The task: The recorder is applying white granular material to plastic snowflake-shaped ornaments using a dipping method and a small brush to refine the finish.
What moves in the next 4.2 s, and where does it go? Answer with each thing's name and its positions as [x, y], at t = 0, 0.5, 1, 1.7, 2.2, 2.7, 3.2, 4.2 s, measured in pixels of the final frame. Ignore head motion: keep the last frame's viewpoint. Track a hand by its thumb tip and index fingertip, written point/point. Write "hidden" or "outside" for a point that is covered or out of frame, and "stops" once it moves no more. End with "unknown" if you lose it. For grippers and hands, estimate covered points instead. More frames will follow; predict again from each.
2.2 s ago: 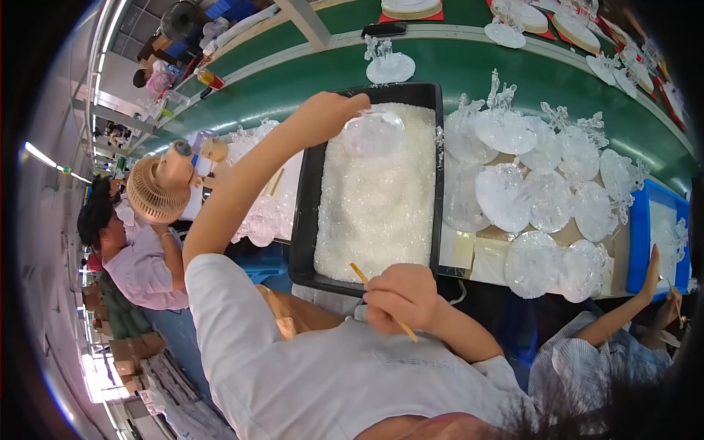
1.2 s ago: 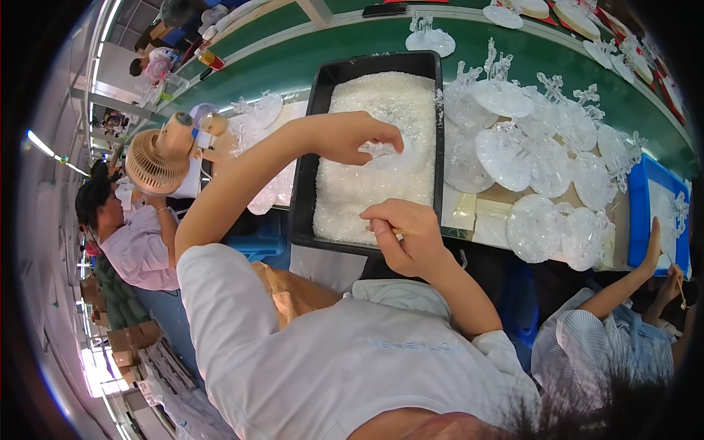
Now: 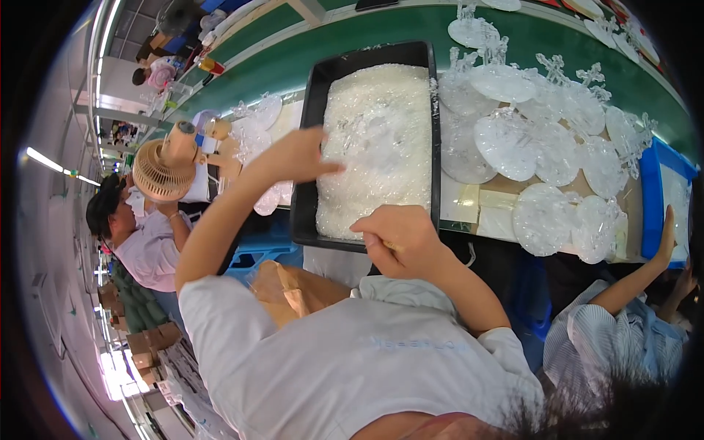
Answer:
thin yellow brush: [384, 241] [391, 248] [390, 250] [405, 223] [420, 85] [405, 104] hidden hidden
clear snowflake ornament with round base: [372, 137] [372, 137] [372, 137] [365, 144] [353, 144] [331, 131] [320, 132] [315, 117]
left hand: [340, 170]/[330, 140] [342, 195]/[349, 182] [344, 126]/[332, 122] [344, 151]/[334, 149] [323, 155]/[319, 143] [310, 144]/[305, 131] [330, 149]/[309, 114] [327, 141]/[312, 127]
right hand: [373, 230]/[361, 230] [373, 234]/[360, 231] [373, 236]/[360, 234] [393, 212]/[378, 209] [404, 86]/[389, 84] [377, 90]/[368, 90] [366, 112]/[343, 94] [411, 106]/[377, 63]

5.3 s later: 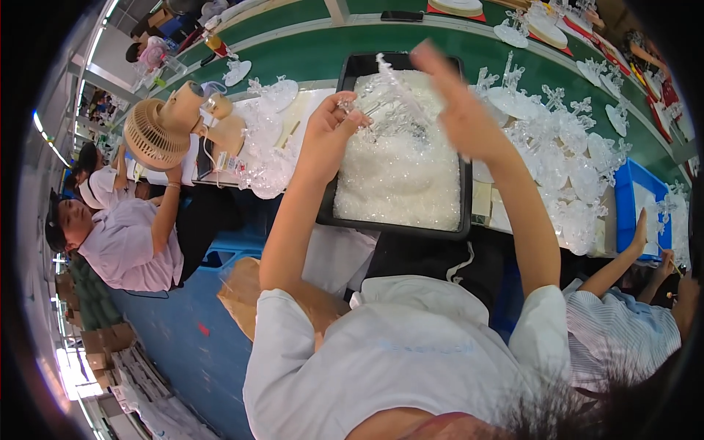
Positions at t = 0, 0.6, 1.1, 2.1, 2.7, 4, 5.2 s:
thin yellow brush: [466, 148] [466, 142] [477, 128] hidden hidden [449, 185] [470, 196]
clear snowflake ornament with round base: [391, 99] [390, 95] [357, 70] [320, 103] stops
clear snowflake ornament with round base: [236, 71] [236, 71] [236, 71] [295, 60] [301, 22] [415, 132] [425, 147]
left hand: [359, 113]/[357, 98] [359, 103]/[358, 88] [322, 73]/[322, 59] [283, 35]/[277, 30] [286, 26]/[285, 27] [415, 105]/[415, 104] [413, 142]/[438, 126]
right hand: [444, 108]/[417, 54] [457, 95]/[445, 36] [453, 125]/[441, 69] [446, 179]/[432, 181] [451, 191]/[441, 189] [398, 201]/[393, 199] [425, 210]/[420, 205]

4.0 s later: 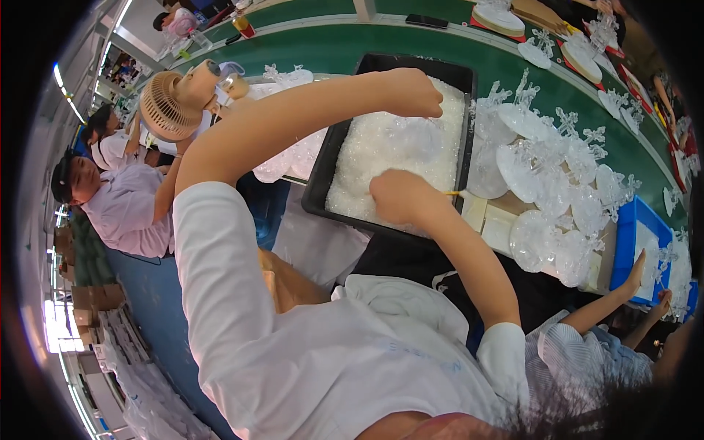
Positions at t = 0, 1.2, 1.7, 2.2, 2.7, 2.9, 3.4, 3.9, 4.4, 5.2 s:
thin yellow brush: [442, 194] [462, 207] [453, 220] [444, 223] [463, 213] [463, 199] [463, 168] [463, 172] [444, 171] [457, 174]
clear snowflake ornament with round base: [415, 136] [423, 152] [410, 149] [401, 152] [388, 163] [392, 151] [390, 121] [390, 120] [398, 109] [398, 100]
left hand: [420, 110]/[420, 109] [412, 146]/[440, 133] [391, 134]/[388, 122] [389, 114]/[393, 109] [401, 132]/[381, 142] [380, 118]/[370, 123] [356, 142]/[364, 116] [350, 131]/[348, 134] [364, 122]/[366, 122] [355, 123]/[363, 98]
right hand: [388, 202]/[384, 200] [414, 214]/[411, 209] [409, 225]/[408, 224] [420, 215]/[409, 209] [444, 201]/[429, 183] [454, 190]/[435, 170] [442, 114]/[432, 94] [441, 128]/[419, 115] [432, 128]/[417, 84] [438, 119]/[422, 68]

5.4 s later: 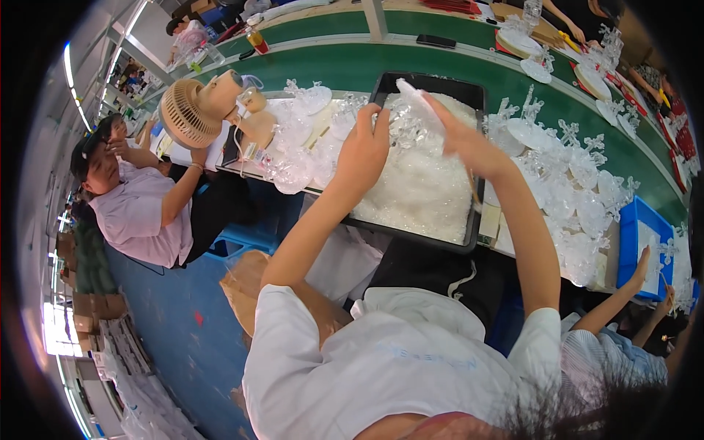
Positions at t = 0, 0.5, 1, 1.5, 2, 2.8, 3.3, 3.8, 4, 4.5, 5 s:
thin yellow brush: [472, 185] [478, 146] [469, 168] [515, 152] [481, 177] [473, 181] [451, 181] [452, 178] [454, 178] [453, 188] [462, 195]
clear snowflake ornament with round base: [414, 115] [418, 111] [418, 115] [406, 109] [425, 136] [422, 132] [426, 133] [429, 136] [428, 137] [416, 132] [412, 131]
left hand: [376, 136]/[383, 112] [385, 135]/[386, 113] [386, 132]/[386, 110] [370, 125]/[371, 105] [416, 109]/[408, 103] [409, 119]/[406, 106] [411, 121]/[405, 107] [413, 123]/[407, 110] [413, 122]/[406, 109] [396, 116]/[389, 106] [390, 108]/[384, 99]
right hand: [455, 137]/[438, 89] [463, 124]/[446, 84] [454, 114]/[444, 73] [519, 134]/[512, 93] [509, 173]/[497, 163] [467, 178]/[471, 172] [450, 181]/[454, 173] [451, 178]/[455, 169] [454, 177]/[457, 169] [452, 190]/[455, 183] [458, 196]/[457, 187]

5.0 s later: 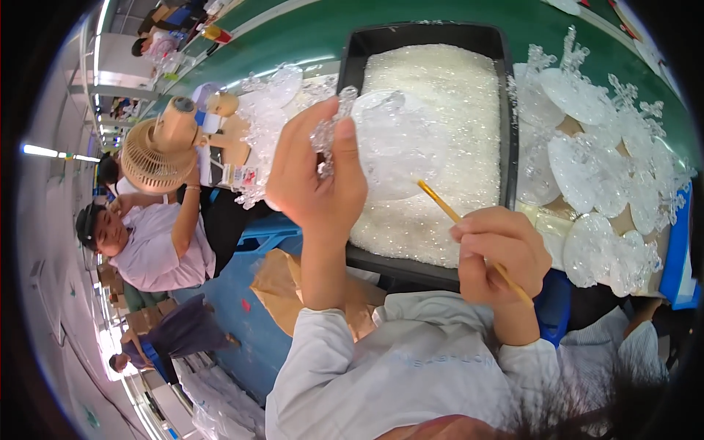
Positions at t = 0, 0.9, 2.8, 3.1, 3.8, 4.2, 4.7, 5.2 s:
thin yellow brush: [474, 242] [477, 216] [513, 219] [516, 228] [520, 183] [489, 234] [493, 244] [478, 229]
clear snowflake ornament with round base: [391, 143] [404, 122] hidden [456, 110] [474, 122] [359, 145] [374, 149] [383, 154]
left hand: [346, 118]/[333, 106] [375, 113]/[360, 96] unknown
right hand: [469, 238]/[465, 236] [482, 216]/[476, 212] [517, 209]/[520, 205] [523, 223]/[525, 219] [556, 237]/[563, 230] [494, 250]/[511, 239] [489, 246]/[497, 245] [476, 229]/[479, 232]

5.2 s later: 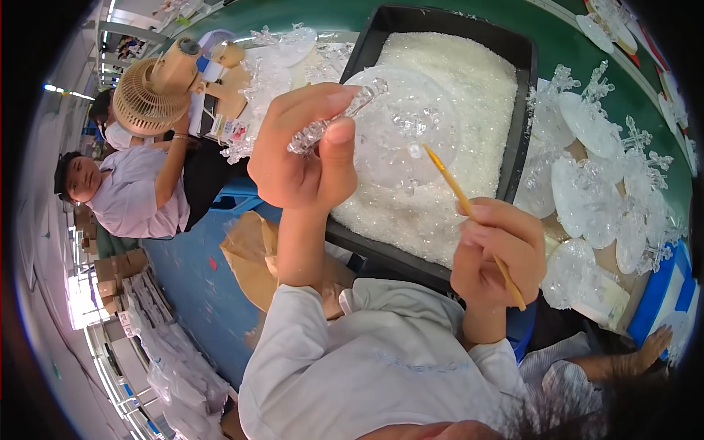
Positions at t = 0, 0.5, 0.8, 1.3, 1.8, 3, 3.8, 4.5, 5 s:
thin yellow brush: [476, 224] [482, 234] [486, 245] [481, 246] [482, 270] [488, 273] [502, 259] [493, 234] [507, 236]
clear snowflake ornament with round base: [331, 64] [331, 64] [331, 64] [331, 64] [331, 64] [331, 64] [331, 64] [325, 37] [389, 76]
clear snowflake ornament with round base: [394, 125] [399, 127] [410, 123] [456, 129] [456, 136] outside outside stops
left hand: [347, 109]/[331, 93] [346, 109]/[328, 94] [329, 108]/[312, 94] [294, 131]/[280, 106] [268, 163]/[252, 132] outside [341, 34]/[345, 10] [319, 10]/[316, 28] [332, 58]/[328, 46]
right hand: [473, 224]/[478, 228] [474, 235]/[483, 237] [478, 246]/[487, 247] [469, 245]/[480, 247] [462, 287]/[487, 289] [473, 283]/[493, 290] [489, 276]/[498, 263] [490, 227]/[490, 229] [502, 235]/[507, 234]

